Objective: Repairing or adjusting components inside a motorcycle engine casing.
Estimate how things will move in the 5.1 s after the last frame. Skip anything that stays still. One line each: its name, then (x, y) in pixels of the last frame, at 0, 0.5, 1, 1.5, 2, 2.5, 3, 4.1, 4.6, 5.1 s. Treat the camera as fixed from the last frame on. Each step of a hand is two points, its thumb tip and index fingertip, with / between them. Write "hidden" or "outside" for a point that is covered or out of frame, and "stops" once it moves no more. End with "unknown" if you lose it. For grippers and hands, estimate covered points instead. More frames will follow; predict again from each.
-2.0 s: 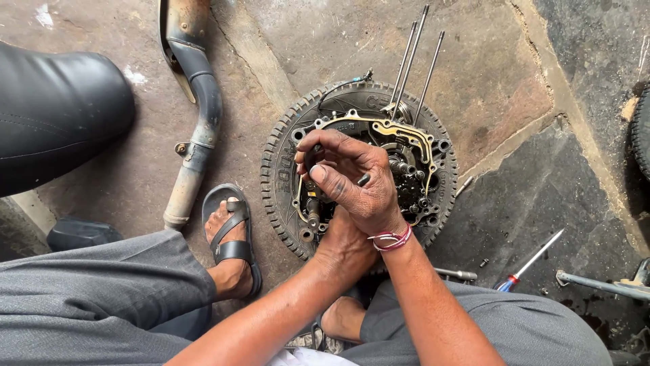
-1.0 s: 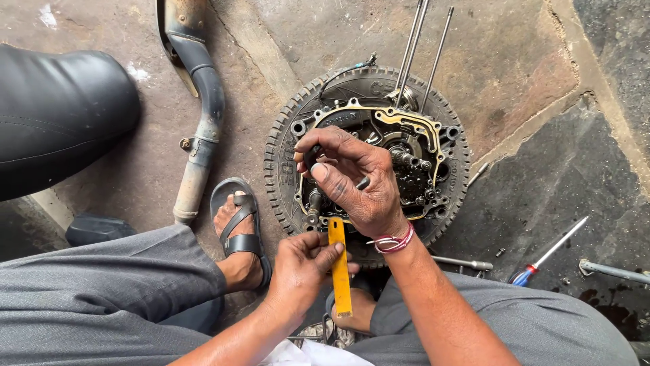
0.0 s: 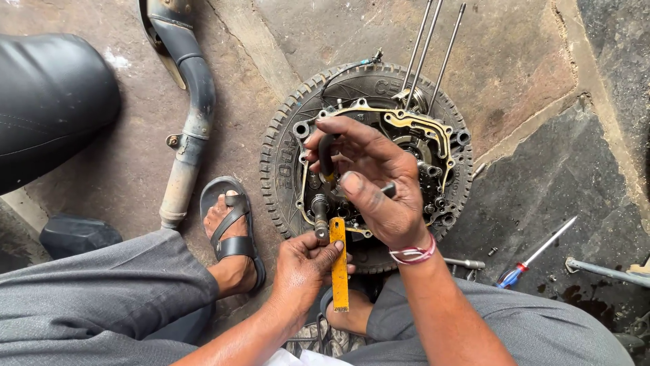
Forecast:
black-handled circlip pliers with yellow bands: (330, 177) (341, 189) (335, 192) (324, 183) (340, 189) (344, 191) (338, 193) (322, 195) (322, 199) (318, 210)
flat yellow blade strip: (339, 264) (338, 265) (339, 265) (344, 260) (345, 259) (345, 260) (346, 261) (351, 256) (342, 266) (343, 254)
left hand: (339, 244)/(343, 246) (338, 244)/(341, 244) (335, 241)/(339, 246) (338, 231)/(344, 235) (337, 233)/(343, 236) (338, 235)/(344, 236) (337, 235)/(345, 239) (338, 226)/(341, 231) (342, 245)/(351, 260) (345, 243)/(358, 253)
right hand: (348, 183)/(328, 129) (378, 188)/(334, 133) (356, 200)/(320, 158) (328, 199)/(314, 165) (372, 204)/(331, 140) (390, 207)/(341, 148) (367, 194)/(324, 156) (350, 216)/(306, 173) (343, 220)/(301, 180) (345, 209)/(305, 170)

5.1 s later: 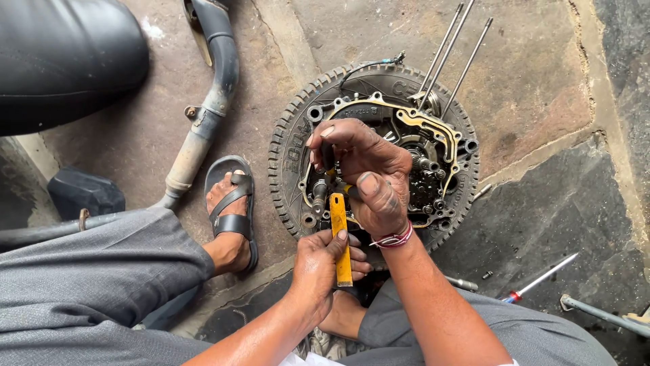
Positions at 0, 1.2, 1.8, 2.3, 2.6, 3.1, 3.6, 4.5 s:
flat yellow blade strip: (340, 241) (352, 242) (357, 241) (350, 223) (360, 243) (354, 236) (344, 237) (327, 240)
left hand: (343, 230)/(355, 242) (352, 229)/(364, 242) (355, 226)/(370, 237) (347, 207)/(352, 214) (359, 227)/(371, 237) (346, 257)/(332, 233) (326, 278)/(322, 262) (333, 221)/(341, 229)

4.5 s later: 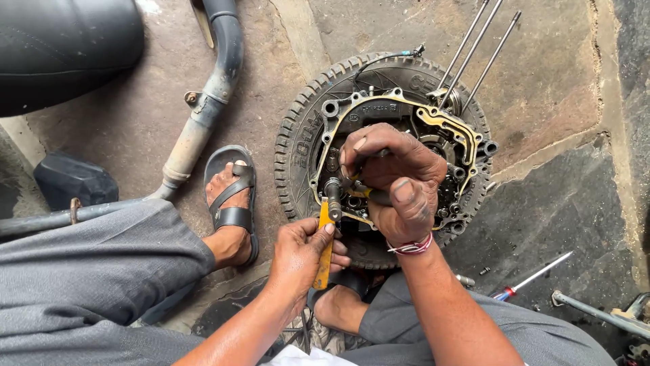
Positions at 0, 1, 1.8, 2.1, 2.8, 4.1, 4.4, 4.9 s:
black-handled circlip pliers with yellow bands: (362, 189) (361, 179) (351, 193) (349, 201) (363, 199) (387, 177) (382, 171) (380, 184)
flat yellow blade strip: (324, 244) (325, 252) (327, 229) (326, 219) (327, 216) (335, 214) stops
left hand: (331, 225)/(339, 234) (331, 233)/(337, 246) (328, 230)/(336, 246) (327, 226)/(332, 243) (323, 224)/(325, 239) (333, 221)/(333, 237) stops
right hand: (401, 191)/(360, 156) (440, 183)/(377, 118) (421, 196)/(384, 152) (414, 203)/(380, 160) (446, 212)/(409, 174) (489, 210)/(425, 137) (478, 187)/(425, 134) (465, 205)/(434, 171)

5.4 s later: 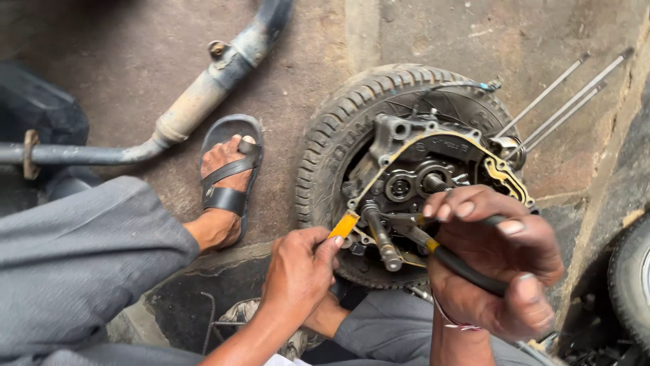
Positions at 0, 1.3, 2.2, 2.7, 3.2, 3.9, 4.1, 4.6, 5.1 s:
black-handled circlip pliers with yellow bands: (425, 238) (416, 249) (428, 250) (409, 245) (416, 240) (456, 236) (476, 229) (516, 223) (548, 213)
flat yellow blade strip: (342, 229) (347, 222) (368, 263) (339, 243) (338, 238) (339, 244) (337, 243) (336, 244) (330, 242)
left hand: (337, 239)/(334, 256) (331, 235)/(329, 236) (361, 268)/(349, 275) (333, 250)/(326, 264) (336, 246)/(333, 252) (340, 251)/(339, 270) (338, 253)/(338, 272) (339, 255)/(342, 271) (332, 254)/(338, 266)
right hand: (522, 289)/(493, 242) (514, 305)/(488, 250) (537, 301)/(497, 250) (512, 270)/(465, 226) (539, 261)/(487, 217) (564, 255)/(515, 178) (587, 243)/(535, 169) (606, 239)/(540, 168) (626, 231)/(550, 164)

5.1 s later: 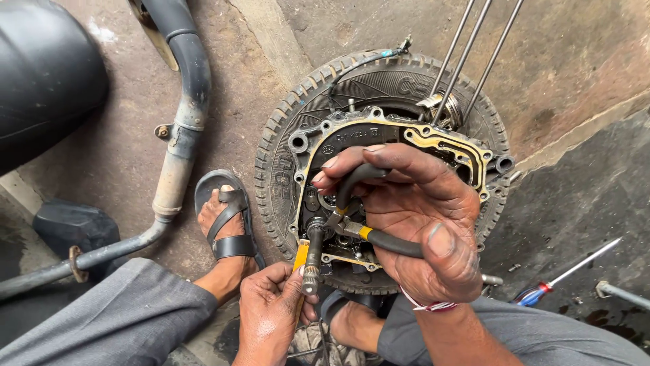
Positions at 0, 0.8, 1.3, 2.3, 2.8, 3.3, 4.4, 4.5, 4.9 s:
black-handled circlip pliers with yellow bands: (353, 226) (321, 253) (297, 262) (313, 252) (301, 255) (289, 263) (312, 274) (305, 277) (324, 271)
flat yellow blade strip: (301, 258) (306, 264) (306, 264) (305, 261) (303, 260) (304, 259) (316, 263) (317, 264) (323, 264)
left hand: (302, 270)/(313, 280) (307, 273)/(314, 293) (307, 274)/(313, 294) (306, 272)/(312, 292) (305, 270)/(312, 289) (305, 268)/(312, 285) (308, 269)/(307, 268) (308, 269)/(307, 264) (318, 269)/(312, 271)
right hand: (439, 232)/(376, 159) (405, 276)/(358, 216) (341, 298)/(318, 210) (388, 284)/(349, 198) (347, 276)/(322, 208) (330, 296)/(301, 235) (397, 308)/(365, 230) (395, 322)/(350, 235) (391, 312)/(360, 240)

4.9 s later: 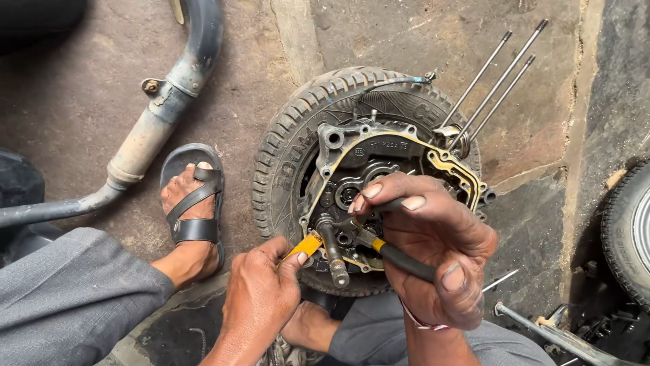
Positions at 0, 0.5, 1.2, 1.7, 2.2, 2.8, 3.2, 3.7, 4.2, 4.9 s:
black-handled circlip pliers with yellow bands: (371, 239) (362, 238) (376, 224) (391, 220) (386, 231) (377, 226) (375, 227) (370, 225) (383, 215) (388, 215)
flat yellow blade strip: (304, 249) (299, 248) (299, 247) (301, 245) (300, 243) (298, 242) (294, 238) (294, 233) (297, 244) (303, 275)
left hand: (299, 254)/(290, 257) (301, 250)/(293, 253) (300, 247)/(293, 250) (304, 246)/(295, 253) (303, 244)/(295, 249) (302, 245)/(297, 260) (300, 245)/(295, 259) (304, 238)/(302, 255) (306, 248)/(301, 261) (305, 244)/(312, 254)
right hand: (453, 272)/(408, 209) (448, 279)/(389, 232) (480, 254)/(445, 176) (478, 245)/(436, 174) (421, 257)/(364, 212) (421, 249)/(363, 196) (415, 250)/(354, 197) (420, 241)/(366, 191) (462, 218)/(416, 153) (464, 240)/(413, 192)

